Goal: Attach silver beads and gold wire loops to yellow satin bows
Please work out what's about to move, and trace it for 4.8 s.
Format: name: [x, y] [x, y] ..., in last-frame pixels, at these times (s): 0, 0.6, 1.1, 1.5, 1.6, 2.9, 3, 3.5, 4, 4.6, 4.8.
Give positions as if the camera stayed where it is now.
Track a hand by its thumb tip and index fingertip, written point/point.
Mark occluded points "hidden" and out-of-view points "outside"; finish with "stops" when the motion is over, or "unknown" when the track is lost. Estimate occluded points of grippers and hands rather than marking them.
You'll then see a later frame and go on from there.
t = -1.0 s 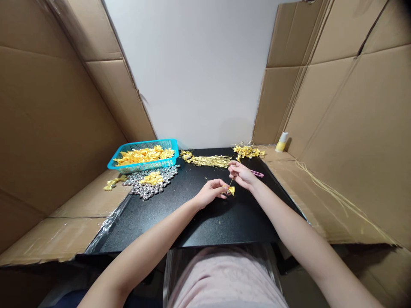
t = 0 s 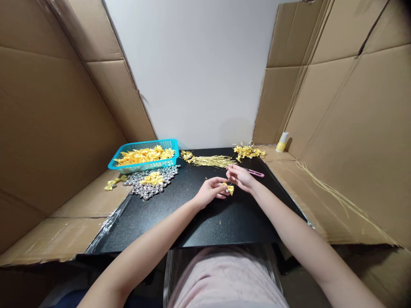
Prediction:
yellow satin bow with silver bead and gold stem: [229, 188] [230, 189] [230, 190] [230, 191] [230, 192] [228, 193] [228, 193] [223, 189] [225, 186] [218, 179] [217, 178]
left hand: [230, 187]/[228, 183] [232, 194]/[228, 188] [233, 194]/[231, 189] [233, 192]/[230, 190] [233, 192]/[231, 190] [232, 198]/[233, 195] [231, 197]/[233, 193] [220, 191]/[229, 191] [227, 191]/[228, 188] [220, 178]/[218, 175] [219, 177]/[216, 174]

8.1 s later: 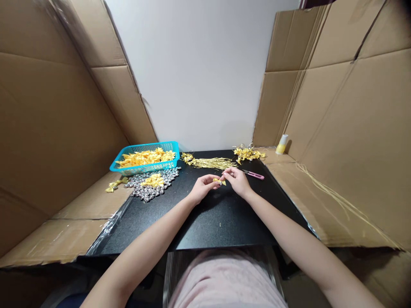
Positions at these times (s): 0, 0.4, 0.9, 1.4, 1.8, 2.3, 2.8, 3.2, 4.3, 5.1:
yellow satin bow with silver bead and gold stem: [220, 181] [220, 181] [219, 182] [217, 181] [222, 189] [222, 190] [220, 190] hidden hidden [221, 203]
left hand: [221, 184]/[220, 179] [221, 183]/[219, 179] [222, 186]/[221, 179] [221, 182]/[218, 181] [227, 191]/[225, 190] [224, 192]/[227, 191] [232, 207]/[227, 196] [237, 219]/[225, 204] [241, 217]/[223, 200] [203, 198]/[201, 199]
right hand: [222, 173]/[224, 175] [222, 173]/[224, 175] [223, 174]/[224, 176] [224, 168]/[224, 171] [232, 163]/[229, 162] [233, 163]/[229, 163] unknown

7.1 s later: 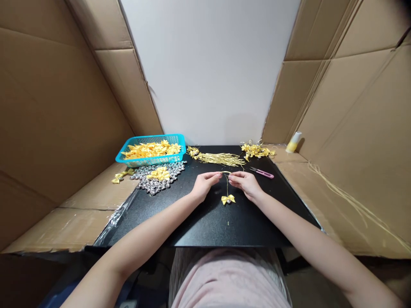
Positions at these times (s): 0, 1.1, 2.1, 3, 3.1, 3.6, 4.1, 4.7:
left hand: [222, 174]/[222, 174] [225, 180]/[225, 180] [223, 179]/[221, 174] [223, 180]/[222, 177] [223, 182]/[222, 180] stops
right hand: [229, 173]/[228, 174] [224, 182]/[227, 180] [224, 177]/[226, 180] [224, 177]/[224, 179] [225, 177]/[224, 178] [224, 178]/[224, 178] [225, 179]/[226, 182] [224, 180]/[225, 182]

